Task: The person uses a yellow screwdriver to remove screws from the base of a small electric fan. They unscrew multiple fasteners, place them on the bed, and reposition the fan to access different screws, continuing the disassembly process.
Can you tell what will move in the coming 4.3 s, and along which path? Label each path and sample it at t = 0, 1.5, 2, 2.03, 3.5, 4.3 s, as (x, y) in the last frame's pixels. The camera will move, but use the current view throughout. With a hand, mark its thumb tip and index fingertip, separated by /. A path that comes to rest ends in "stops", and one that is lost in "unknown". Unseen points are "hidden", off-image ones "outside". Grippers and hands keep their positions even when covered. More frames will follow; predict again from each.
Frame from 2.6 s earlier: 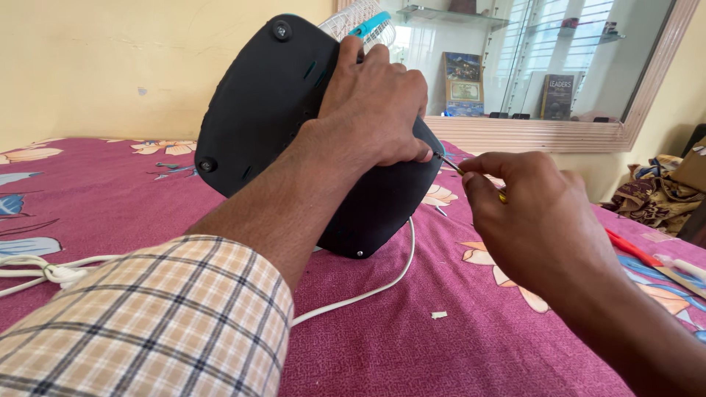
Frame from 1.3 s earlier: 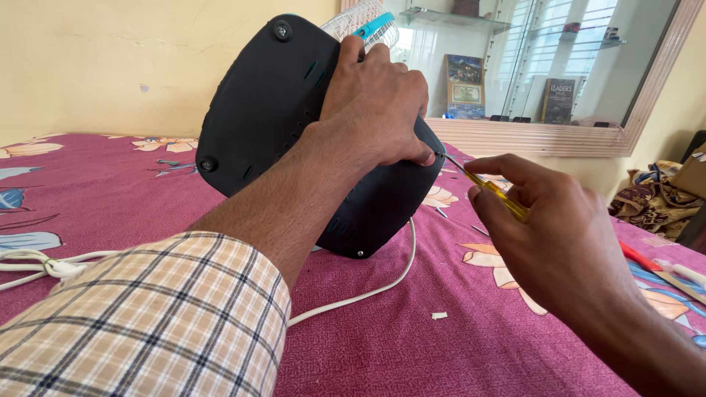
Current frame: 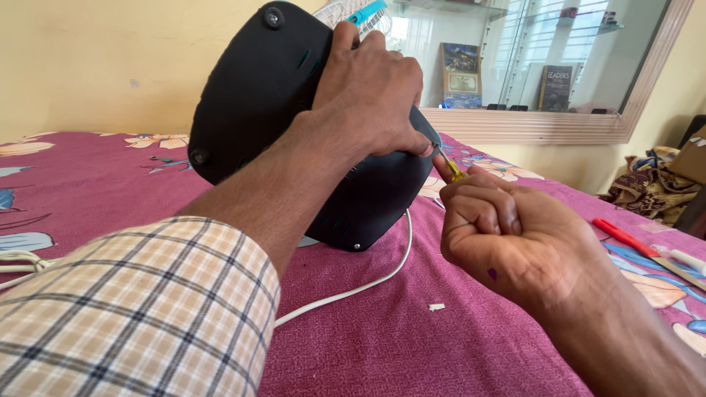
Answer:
yellow screwdriver: (456, 174) (488, 179) (486, 173) (488, 173) (487, 172) (462, 166)
left hand: (427, 161)/(402, 110) (421, 161)/(389, 107) (421, 164)/(394, 111) (421, 164)/(395, 112) (422, 162)/(387, 110) (420, 164)/(394, 111)
right hand: (481, 179)/(499, 183) (468, 180)/(467, 162) (465, 172)/(462, 161) (465, 172)/(462, 163) (478, 177)/(469, 151) (468, 168)/(452, 152)

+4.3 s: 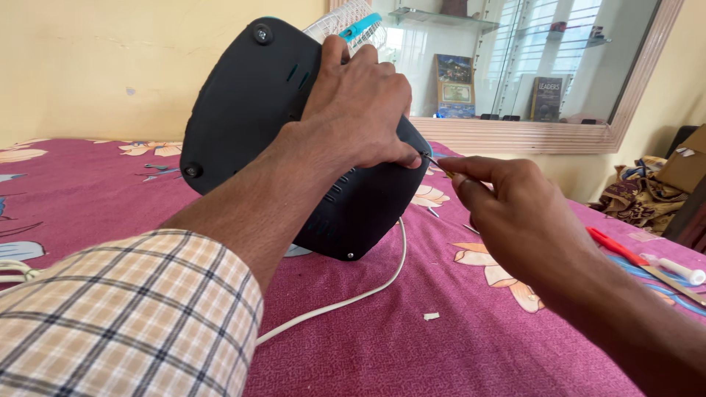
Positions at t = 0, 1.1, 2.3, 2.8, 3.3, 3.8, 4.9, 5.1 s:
yellow screwdriver: (453, 176) (467, 201) (452, 172) (439, 176) (441, 183) (478, 179) (470, 181) (458, 178)
right hand: (459, 179)/(444, 163) (465, 185)/(449, 192) (454, 170)/(445, 173) (450, 182)/(461, 194) (453, 186)/(429, 163) (483, 197)/(480, 187) (467, 187)/(462, 186) (464, 187)/(462, 184)

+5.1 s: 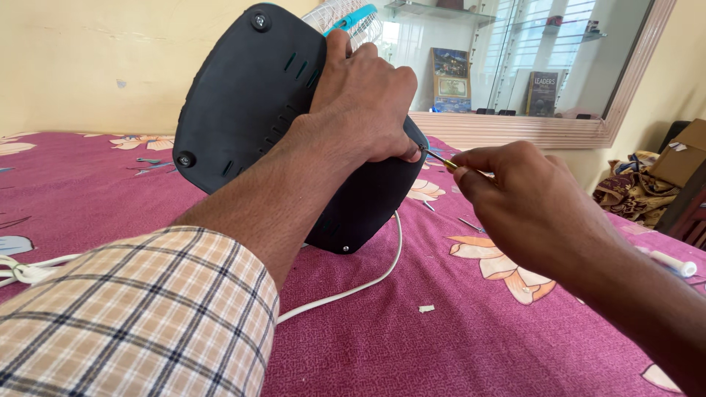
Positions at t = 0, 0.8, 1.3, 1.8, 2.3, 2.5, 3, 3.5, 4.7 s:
yellow screwdriver: (457, 169) (447, 179) (467, 179) (507, 156) (477, 181) (476, 178) (464, 171) (443, 164) (448, 184)
left hand: (415, 163)/(387, 110) (414, 164)/(389, 110) (410, 158)/(381, 107) (397, 158)/(382, 109) (402, 159)/(381, 109) (403, 157)/(381, 108) (403, 160)/(375, 104) (406, 163)/(381, 114) (400, 156)/(382, 109)
right hand: (462, 177)/(460, 176) (459, 172)/(429, 179) (476, 164)/(440, 173) (497, 160)/(491, 139) (467, 189)/(459, 163) (464, 187)/(457, 161) (467, 178)/(460, 168) (451, 170)/(445, 172) (468, 179)/(435, 181)

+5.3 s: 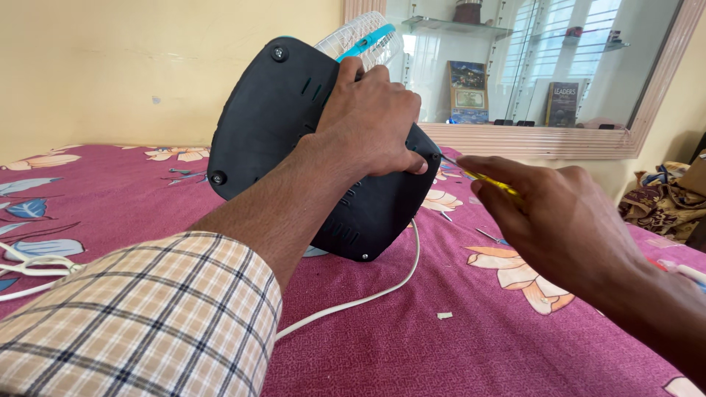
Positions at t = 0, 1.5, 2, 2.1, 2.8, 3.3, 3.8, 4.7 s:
yellow screwdriver: (493, 183) (460, 180) (457, 183) (458, 182) (508, 175) (515, 181) (516, 178) (504, 182)
left hand: (420, 174)/(395, 125) (428, 188)/(406, 130) (429, 188)/(404, 133) (428, 187)/(403, 134) (427, 185)/(401, 132) (426, 179)/(418, 115) (426, 189)/(409, 128) (427, 190)/(408, 123)
right hand: (478, 189)/(477, 168) (465, 174)/(445, 189) (469, 192)/(480, 200) (468, 188)/(472, 192) (507, 177)/(507, 191) (499, 185)/(506, 175) (497, 186)/(493, 160) (489, 183)/(485, 166)

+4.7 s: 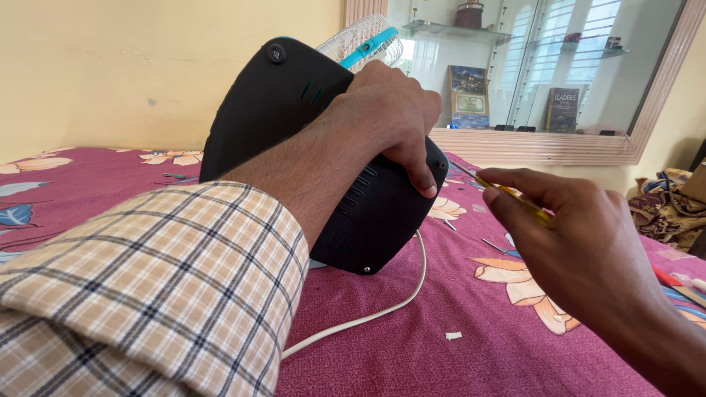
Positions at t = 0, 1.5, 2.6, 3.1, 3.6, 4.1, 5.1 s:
yellow screwdriver: (507, 194) (459, 186) (481, 201) (495, 198) (492, 197) (456, 184) (473, 201)
right hand: (492, 194)/(487, 177) (469, 198)/(462, 204) (499, 187)/(459, 194) (476, 202)/(476, 181) (471, 203)/(468, 182) (460, 188)/(446, 197) (494, 191)/(455, 188)

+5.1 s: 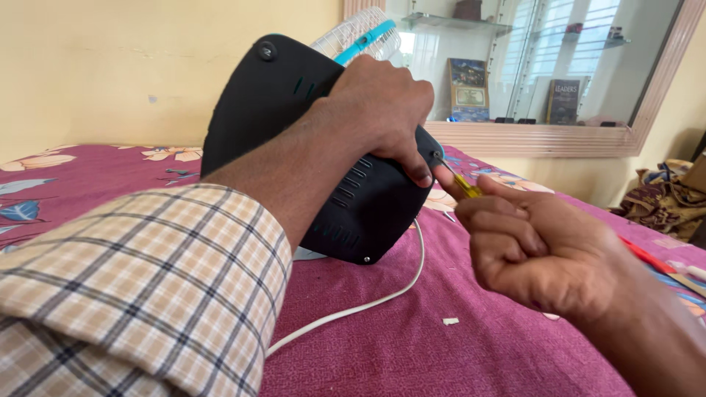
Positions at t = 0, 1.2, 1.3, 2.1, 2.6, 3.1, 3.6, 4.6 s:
small electric fan with black base: (316, 148) (328, 142) (328, 142) (335, 138) (339, 139) (337, 138) stops
yellow screwdriver: (468, 189) (495, 192) (494, 193) (482, 173) (471, 179) (475, 187) (484, 185) (486, 181)
left hand: (420, 192)/(398, 126) (298, 164)/(298, 165) (302, 167)/(307, 168) (316, 165)/(321, 162) (321, 165)/(322, 168) (321, 167)/(320, 164) (314, 162)/(315, 161) (313, 163)/(311, 163)
right hand: (489, 178)/(450, 175) (478, 195)/(478, 167) (479, 196)/(476, 169) (489, 192)/(484, 177) (482, 181)/(462, 191) (488, 177)/(456, 182) (485, 165)/(440, 170) (477, 186)/(471, 162)

